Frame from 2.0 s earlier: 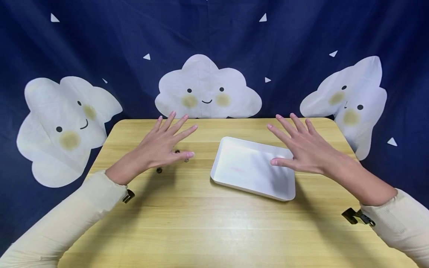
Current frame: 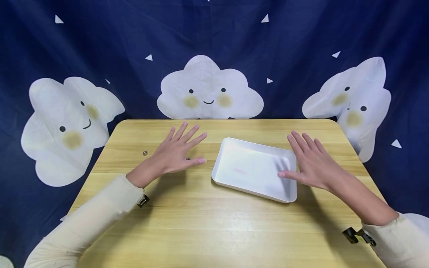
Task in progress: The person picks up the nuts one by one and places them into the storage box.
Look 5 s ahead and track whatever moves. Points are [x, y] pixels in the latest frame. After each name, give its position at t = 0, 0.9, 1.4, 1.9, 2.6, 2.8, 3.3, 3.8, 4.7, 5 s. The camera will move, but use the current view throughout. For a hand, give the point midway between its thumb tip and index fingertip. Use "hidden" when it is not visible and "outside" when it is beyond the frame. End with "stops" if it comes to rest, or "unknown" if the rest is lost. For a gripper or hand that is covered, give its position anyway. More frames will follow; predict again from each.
left hand: [204, 147] [212, 150] [216, 153] [217, 155] [220, 159] [221, 160] [219, 161] [217, 160] [214, 164] [213, 165]
right hand: [284, 154] [289, 162] [289, 165] [290, 167] [291, 169] [291, 170] [291, 172] [293, 173] stops

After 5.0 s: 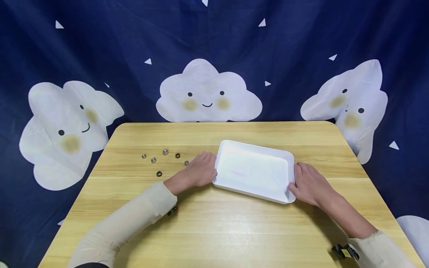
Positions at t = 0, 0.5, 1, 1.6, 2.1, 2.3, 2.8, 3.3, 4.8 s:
white rectangular tray: [254, 172] [254, 171] [251, 169] [246, 166] [243, 164] stops
left hand: [212, 167] [211, 167] [208, 167] [204, 166] [202, 165] [202, 165] [201, 164] [201, 165] [200, 161]
right hand: [294, 175] [293, 174] [289, 170] [282, 164] [279, 161] stops

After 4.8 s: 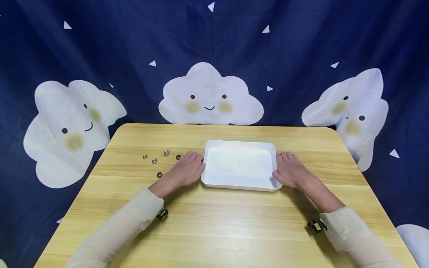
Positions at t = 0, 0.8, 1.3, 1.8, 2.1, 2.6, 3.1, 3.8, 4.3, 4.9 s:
left hand: [201, 163] [192, 161] [190, 162] [187, 164] stops

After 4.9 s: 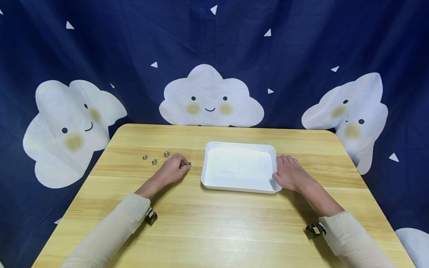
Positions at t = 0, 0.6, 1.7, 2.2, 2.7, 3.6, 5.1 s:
silver hex nut: [189, 165] [192, 162] [201, 153] [209, 152] [215, 152] [226, 159] [225, 166]
left hand: [187, 165] [189, 163] [200, 154] [207, 152] [213, 153] [224, 160] [223, 167]

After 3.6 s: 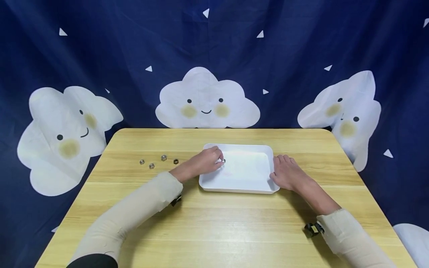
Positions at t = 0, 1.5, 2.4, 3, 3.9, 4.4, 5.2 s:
left hand: [221, 162] [220, 169] [216, 159] [210, 155] [196, 154] [187, 157] [178, 160]

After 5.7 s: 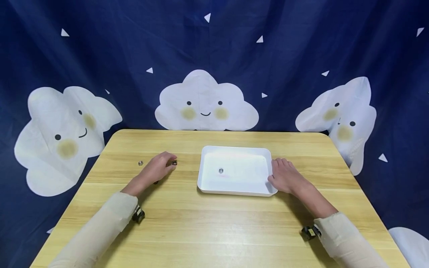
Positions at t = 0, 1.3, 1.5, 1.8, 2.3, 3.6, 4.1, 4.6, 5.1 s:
dark hex nut: [174, 163] [175, 162] [175, 162] [176, 162] [180, 159] [194, 152] [200, 152] [206, 154] [212, 159]
left hand: [174, 162] [174, 164] [174, 163] [176, 163] [179, 160] [193, 153] [199, 152] [206, 154] [212, 160]

